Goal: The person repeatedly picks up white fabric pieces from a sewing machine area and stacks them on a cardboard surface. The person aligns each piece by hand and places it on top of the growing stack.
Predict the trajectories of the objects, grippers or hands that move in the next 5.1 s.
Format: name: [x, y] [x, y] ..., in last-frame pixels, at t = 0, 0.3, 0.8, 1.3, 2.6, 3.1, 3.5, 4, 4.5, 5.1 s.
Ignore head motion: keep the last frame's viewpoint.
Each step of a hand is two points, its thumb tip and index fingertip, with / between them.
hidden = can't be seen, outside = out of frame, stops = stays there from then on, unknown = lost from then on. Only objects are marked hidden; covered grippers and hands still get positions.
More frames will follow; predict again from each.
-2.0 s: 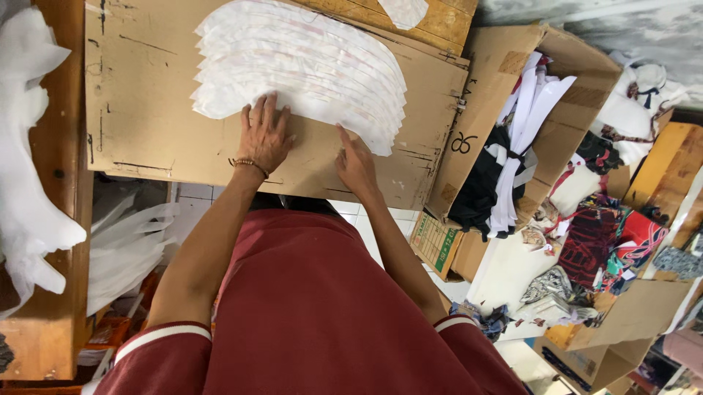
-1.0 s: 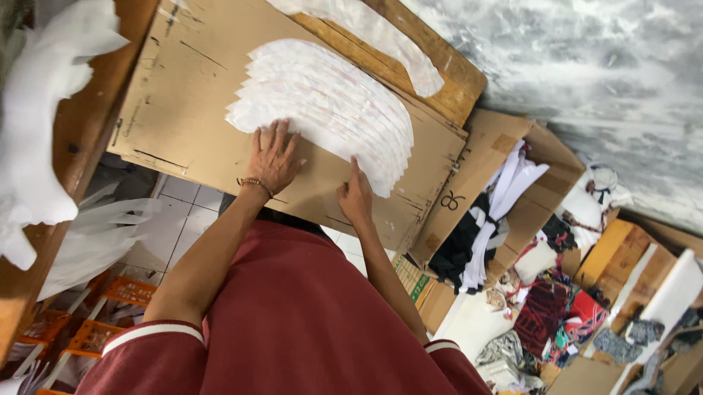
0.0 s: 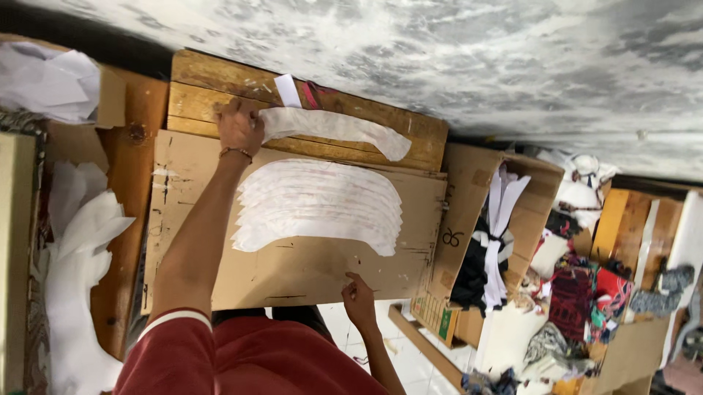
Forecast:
curved off-white patterned fabric piece: [333, 125] [338, 130] [361, 157] [508, 322] [334, 243] [328, 236] [327, 235] [326, 231] [323, 225] [312, 222]
left hand: [260, 119]/[256, 115] [262, 116]/[258, 117] [361, 144]/[358, 133] [497, 305]/[493, 302] [269, 241]/[265, 240] [269, 243]/[264, 242] [267, 247]/[262, 245] [259, 248]/[250, 243] [251, 245]/[242, 244] [222, 255]/[217, 256]
right hand: [345, 288]/[346, 274] [345, 280]/[345, 266] [379, 223]/[383, 215] [436, 296]/[429, 268] [383, 249]/[381, 247] [382, 241]/[384, 240] [386, 241]/[388, 239] [394, 251]/[398, 245] [398, 249]/[401, 246] [402, 262]/[409, 262]

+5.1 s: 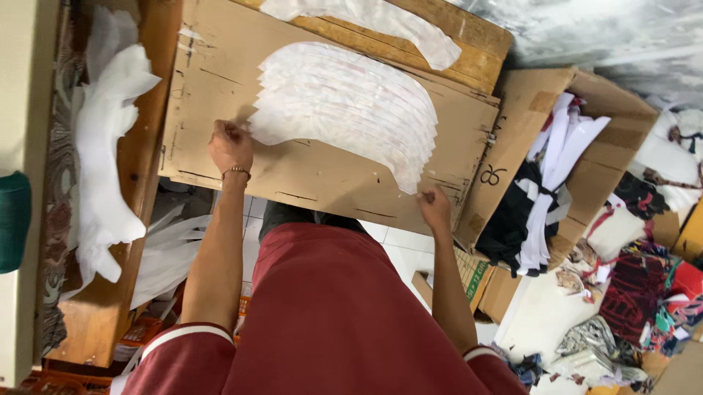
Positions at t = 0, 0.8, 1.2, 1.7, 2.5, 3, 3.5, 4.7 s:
curved translucent white fabric piece: hidden [98, 158] [120, 189] [88, 197] [131, 52] [275, 44] [283, 132] [376, 141]
left hand: [237, 131]/[231, 130] [97, 198]/[90, 209] [97, 195]/[77, 201] [61, 205]/[62, 214] [112, 191]/[102, 171] [114, 167]/[104, 152] [269, 157]/[269, 136] [328, 129]/[324, 131]
right hand: [418, 196]/[425, 197] [370, 193]/[374, 189] [256, 166]/[254, 161] [116, 195]/[120, 185] [112, 31]/[104, 24] [252, 43]/[246, 39] [290, 144]/[283, 147] [430, 174]/[429, 165]

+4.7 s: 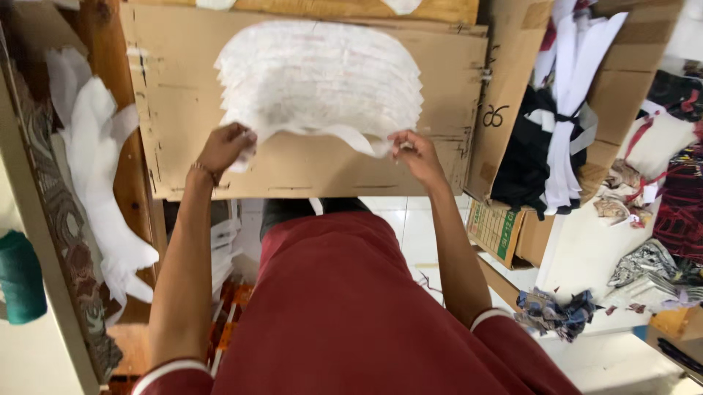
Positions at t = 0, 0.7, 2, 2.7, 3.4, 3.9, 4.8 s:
curved translucent white fabric piece: [319, 131] [317, 119] [328, 122] [329, 118] [326, 122] [324, 116] [335, 141]
left hand: [254, 137]/[254, 140] [284, 111]/[277, 116] [269, 126]/[264, 123] [265, 133]/[254, 127] [256, 135]/[250, 132] [249, 139]/[240, 136] [237, 160]/[224, 159]
right hand: [393, 150]/[389, 140] [349, 151]/[359, 149] [393, 130]/[397, 127] [400, 120]/[403, 117] [405, 129]/[406, 124] [419, 132]/[422, 126] [392, 135]/[396, 130]

